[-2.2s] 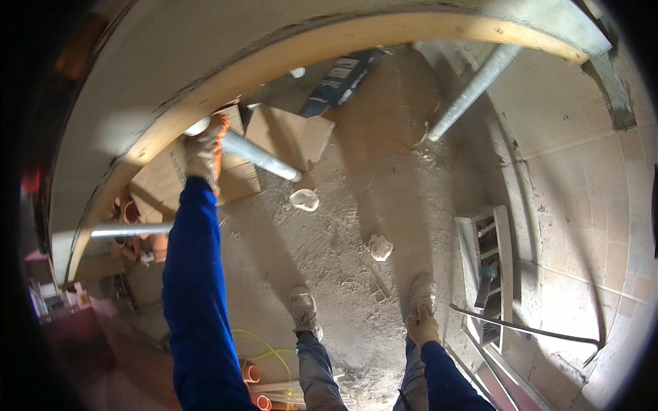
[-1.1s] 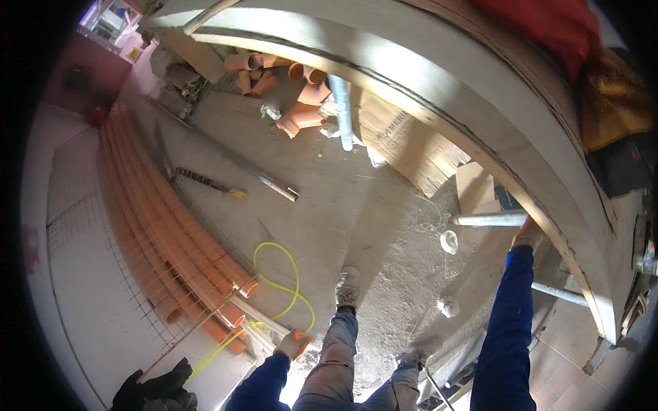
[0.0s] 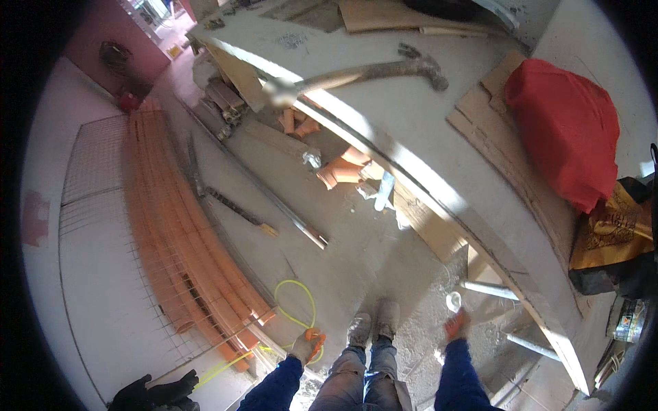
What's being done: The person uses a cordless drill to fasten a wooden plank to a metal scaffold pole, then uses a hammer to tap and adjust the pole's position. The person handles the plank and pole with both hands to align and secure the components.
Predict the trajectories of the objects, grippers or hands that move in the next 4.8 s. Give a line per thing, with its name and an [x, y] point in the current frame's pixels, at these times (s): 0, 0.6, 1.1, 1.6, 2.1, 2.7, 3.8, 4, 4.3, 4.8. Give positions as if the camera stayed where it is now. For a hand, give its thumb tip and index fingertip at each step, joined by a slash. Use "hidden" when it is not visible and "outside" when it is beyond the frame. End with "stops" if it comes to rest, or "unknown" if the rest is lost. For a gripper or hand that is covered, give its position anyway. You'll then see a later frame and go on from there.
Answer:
long wooden plank: [413, 185] [416, 219] [412, 220] [405, 216] [399, 213] [394, 212] [418, 210] [443, 199] [469, 134] [493, 116]
left hand: [323, 337]/[319, 330] [354, 308]/[352, 296] [322, 144]/[337, 148] [339, 119]/[350, 115] [336, 117]/[354, 122] [337, 115]/[355, 121] [337, 130]/[363, 130] [337, 129]/[363, 125] [366, 138]/[372, 119] [348, 120]/[361, 93]
right hand: [464, 308]/[461, 310] [510, 283]/[505, 265] [515, 296]/[510, 255] [505, 291]/[503, 255] [496, 286]/[494, 255] [499, 292]/[497, 256] [521, 286]/[518, 262] [501, 260]/[520, 277] [518, 254]/[527, 270] [540, 287]/[548, 261]

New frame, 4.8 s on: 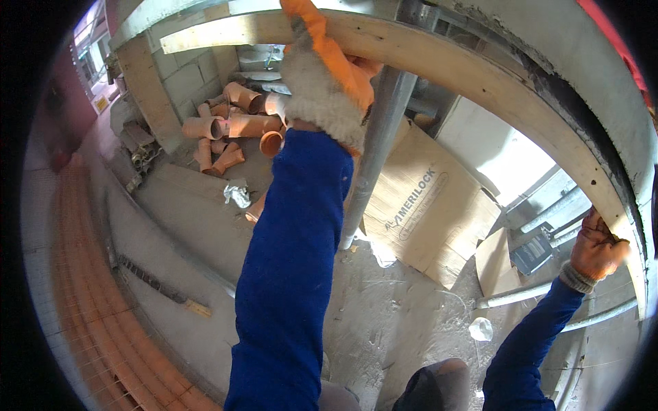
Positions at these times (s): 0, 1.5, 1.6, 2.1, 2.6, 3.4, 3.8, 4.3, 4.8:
long wooden plank: [473, 77] [463, 97] [464, 99] [453, 69] [440, 54] [444, 59] [486, 72] [505, 130] [505, 130]
galvanized metal pole: [378, 139] [378, 139] [378, 139] [378, 139] [383, 103] [384, 103] [372, 116] [358, 154] [361, 165]
left hand: [296, 17]/[313, 6] [279, 22]/[316, 27] [279, 26]/[319, 29] [292, 20]/[344, 22] [314, 15]/[342, 13] [294, 18]/[335, 14] [294, 24]/[339, 9] [349, 158]/[344, 138] [387, 189]/[376, 170]
right hand: [621, 237]/[613, 205] [626, 253]/[614, 215] [624, 246]/[611, 216] [497, 212]/[479, 199] [382, 123]/[392, 110] [373, 123]/[383, 110] [363, 115]/[375, 110] [359, 117]/[367, 113] [362, 122]/[374, 115]

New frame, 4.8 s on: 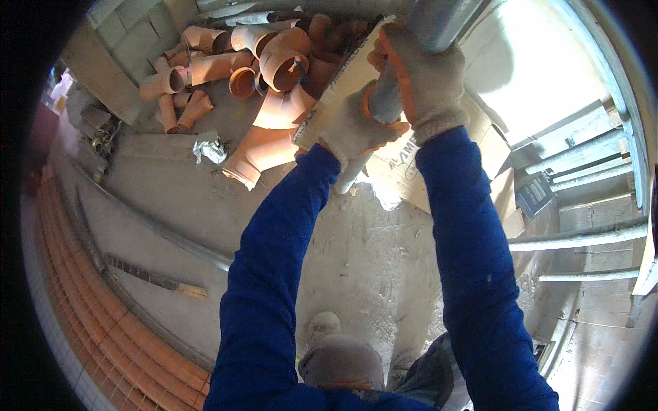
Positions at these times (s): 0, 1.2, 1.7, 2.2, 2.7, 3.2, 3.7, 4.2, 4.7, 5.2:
claw hammer with wooden handle: hidden hidden hidden hidden hidden hidden hidden [441, 238] [427, 255] [437, 254]
galvanized metal pole: [389, 98] [373, 73] [321, 92] [326, 100] [368, 107] [410, 111] [410, 111] [410, 111] [414, 82] [407, 77]
left hand: [405, 126]/[387, 103] [356, 113]/[383, 123] [377, 115]/[369, 94] [337, 86]/[313, 84] [378, 89]/[347, 84] unknown
right hand: [376, 38]/[389, 31] [418, 197]/[435, 163] [452, 389]/[451, 391] [575, 315]/[590, 309] unknown

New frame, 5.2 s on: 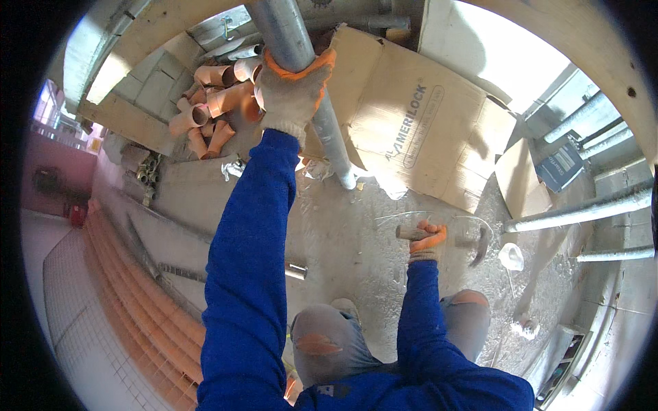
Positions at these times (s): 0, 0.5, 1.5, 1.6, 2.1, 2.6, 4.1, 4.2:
claw hammer with wooden handle: [447, 238] [425, 230] [331, 286] [332, 278] [350, 253] [386, 242] [445, 255] [451, 260]
galvanized metal pole: [313, 92] [315, 95] [314, 104] stops
left hand: [331, 58]/[301, 52] [329, 65]/[303, 51] [343, 65]/[310, 52] [342, 66]/[308, 53] [341, 64]/[319, 54] [338, 64]/[318, 52] [322, 80]/[306, 66] [322, 78]/[307, 66]
right hand: [435, 221]/[427, 223] [411, 219]/[409, 222] [337, 278]/[339, 275] [342, 260]/[355, 261] [369, 240]/[376, 238] [384, 265]/[386, 261] [432, 242]/[429, 249] [437, 244]/[434, 252]

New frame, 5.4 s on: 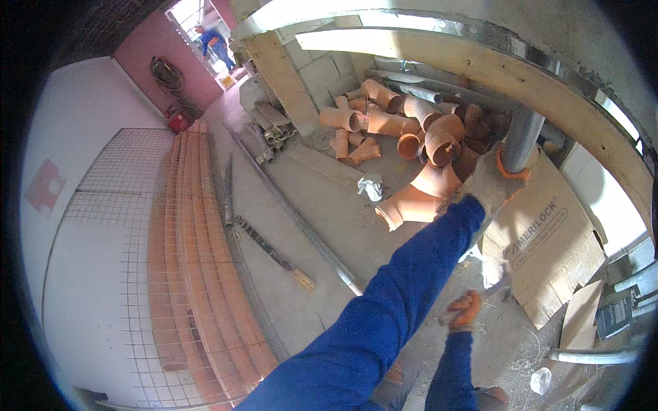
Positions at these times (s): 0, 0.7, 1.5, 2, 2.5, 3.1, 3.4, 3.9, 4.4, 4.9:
claw hammer with wooden handle: [480, 298] [496, 316] [491, 361] [512, 374] [540, 382] outside [539, 396] [526, 382] outside [505, 352]
galvanized metal pole: [509, 175] [512, 174] [472, 165] [465, 172] [460, 172] [452, 163] [441, 155] [442, 155] [433, 150] [438, 153]
galvanized metal pole: [596, 357] [596, 357] [596, 357] [596, 357] [596, 357] [596, 357] hidden [620, 349] [617, 358] [617, 358]
left hand: [527, 175]/[511, 157] [527, 174]/[513, 158] [486, 158]/[478, 142] [476, 150]/[469, 142] [470, 146]/[466, 138] [460, 127]/[459, 128] [443, 121]/[450, 120] [451, 128]/[447, 116] [443, 135]/[441, 117] [442, 122]/[446, 125]
right hand: [472, 292]/[467, 295] [494, 303]/[490, 305] [515, 368]/[516, 367] [519, 381]/[515, 390] [527, 396]/[530, 394] outside [524, 398]/[523, 398] [513, 401]/[517, 397] outside [491, 362]/[489, 364]

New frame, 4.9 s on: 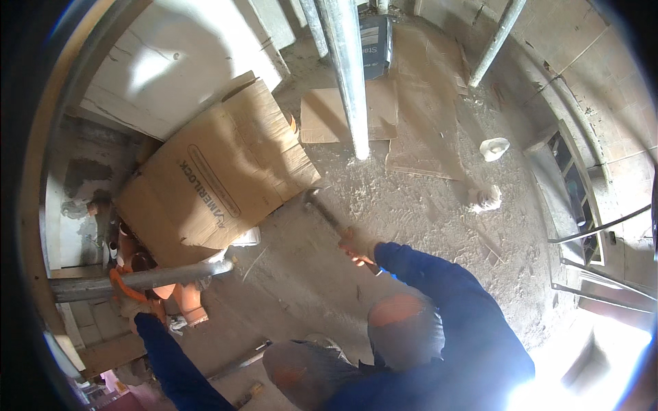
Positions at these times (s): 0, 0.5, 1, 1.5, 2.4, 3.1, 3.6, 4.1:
claw hammer with wooden handle: [335, 224] [386, 263] [402, 265] [422, 255] [351, 248] [371, 238] [428, 194] [402, 197]
right hand: [341, 244]/[345, 244] [408, 274]/[409, 267] [422, 277]/[424, 273] [428, 277]/[430, 268] [372, 252]/[369, 245] [382, 229]/[386, 226] [428, 216]/[430, 210] [392, 200]/[390, 205]

